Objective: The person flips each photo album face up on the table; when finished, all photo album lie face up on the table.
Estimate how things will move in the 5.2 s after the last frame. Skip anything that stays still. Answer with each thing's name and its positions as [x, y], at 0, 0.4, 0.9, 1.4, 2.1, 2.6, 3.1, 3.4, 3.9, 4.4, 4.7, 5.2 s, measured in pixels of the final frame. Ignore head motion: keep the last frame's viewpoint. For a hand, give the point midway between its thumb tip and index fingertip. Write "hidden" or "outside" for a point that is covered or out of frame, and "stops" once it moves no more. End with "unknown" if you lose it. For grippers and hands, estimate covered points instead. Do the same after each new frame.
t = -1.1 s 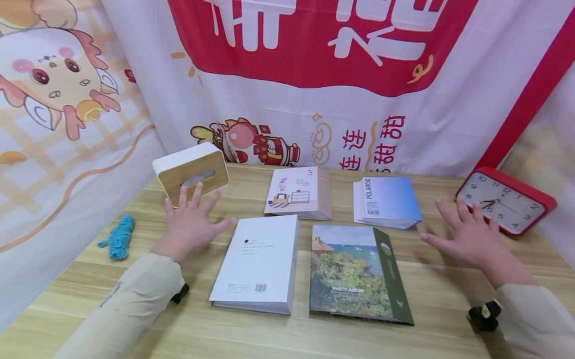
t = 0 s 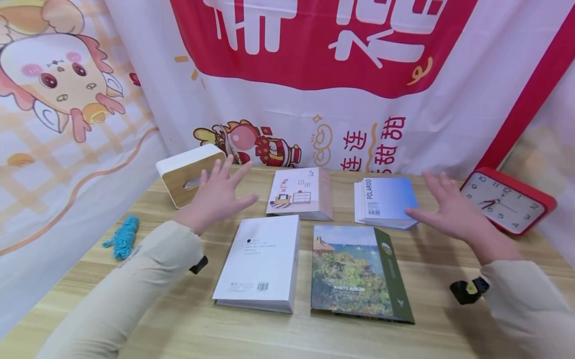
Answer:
pink illustrated photo album: [299, 192] [299, 192] [299, 192] [299, 192] [299, 192] [304, 193] [304, 192] [305, 192] [307, 189] [315, 185] [320, 182] [316, 180]
left hand: [252, 178] [283, 174] [302, 183] [314, 188] [322, 202] [319, 205] [318, 207] [317, 207] [320, 198] [319, 185] [317, 179] [305, 179]
right hand: [408, 191] [379, 182] [352, 183] [338, 192] [329, 204] [328, 206] [329, 206] [329, 207] [329, 202] [328, 187] [329, 180] [320, 177]

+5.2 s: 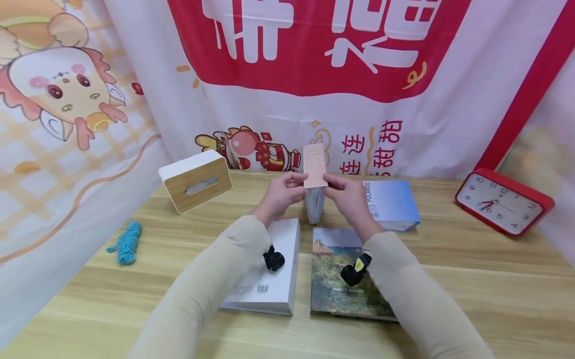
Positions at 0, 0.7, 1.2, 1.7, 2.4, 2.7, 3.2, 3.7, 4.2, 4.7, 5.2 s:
pink illustrated photo album: [314, 183] [312, 184] [309, 183] [309, 185] [307, 188] [305, 187] [298, 192] [298, 194] [298, 194] [296, 195] [294, 198]
left hand: [303, 183] [301, 186] [315, 185] [315, 187] [296, 186] [289, 186] [274, 196] [270, 205] [270, 209] [269, 206] [276, 197]
right hand: [319, 180] [315, 188] [312, 192] [312, 203] [315, 200] [314, 197] [302, 201] [300, 210] [299, 214] [301, 215] [331, 205]

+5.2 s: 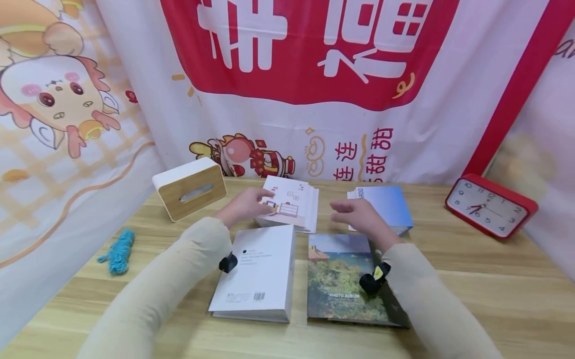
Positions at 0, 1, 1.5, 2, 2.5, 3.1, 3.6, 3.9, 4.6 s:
blue Polaroid photo album: [382, 209] [382, 209] [382, 209] [381, 208] [380, 207] [379, 205] [377, 197] [374, 194] [361, 191]
left hand: [271, 203] [363, 200] [373, 212] [368, 220] [365, 223] [368, 219] [366, 206] [360, 202] [347, 201]
right hand: [325, 210] [404, 206] [413, 221] [404, 223] [403, 222] [402, 214] [395, 197] [387, 190] [364, 192]

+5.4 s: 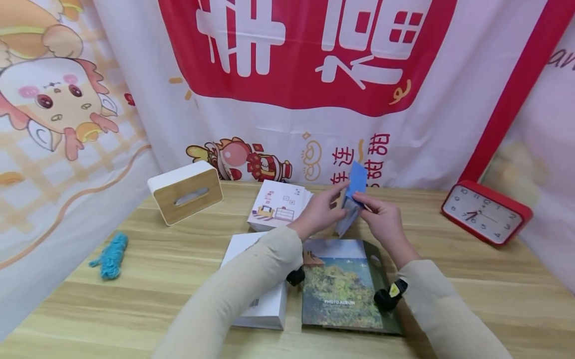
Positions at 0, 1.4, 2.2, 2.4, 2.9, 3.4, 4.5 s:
blue Polaroid photo album: [353, 196] [338, 199] [344, 204] [347, 208] [352, 214] stops
left hand: [344, 196] [336, 204] [337, 209] [335, 213] [332, 225] [334, 217] [281, 254]
right hand: [352, 200] [341, 212] [349, 211] [357, 215] [359, 231] [362, 230] [318, 253]

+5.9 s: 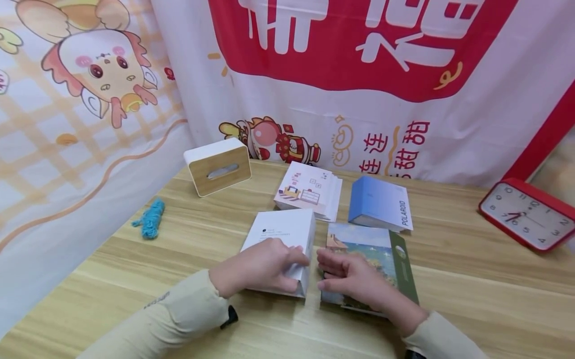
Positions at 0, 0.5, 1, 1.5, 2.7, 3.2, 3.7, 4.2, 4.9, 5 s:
white photo album: [275, 252] [283, 244] [294, 236] [299, 228] [293, 228] [294, 229] [291, 231] [290, 238] [284, 247] [282, 249]
left hand: [298, 273] [298, 257] [297, 247] [281, 237] [298, 245] [302, 245] [298, 243] [277, 247] [246, 257] [243, 261]
right hand: [311, 265] [305, 261] [311, 251] [303, 242] [293, 237] [294, 244] [297, 249] [295, 255] [283, 269] [281, 271]

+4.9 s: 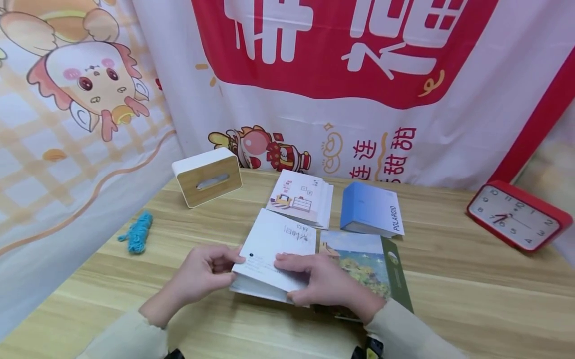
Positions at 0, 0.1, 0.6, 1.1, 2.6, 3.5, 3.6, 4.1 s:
left hand: [236, 269] [234, 273] [229, 278] [231, 277] [380, 277] [397, 311] [396, 313] [390, 318]
right hand: [275, 280] [273, 282] [268, 289] [268, 286] [404, 273] [403, 291] [400, 293] [394, 298]

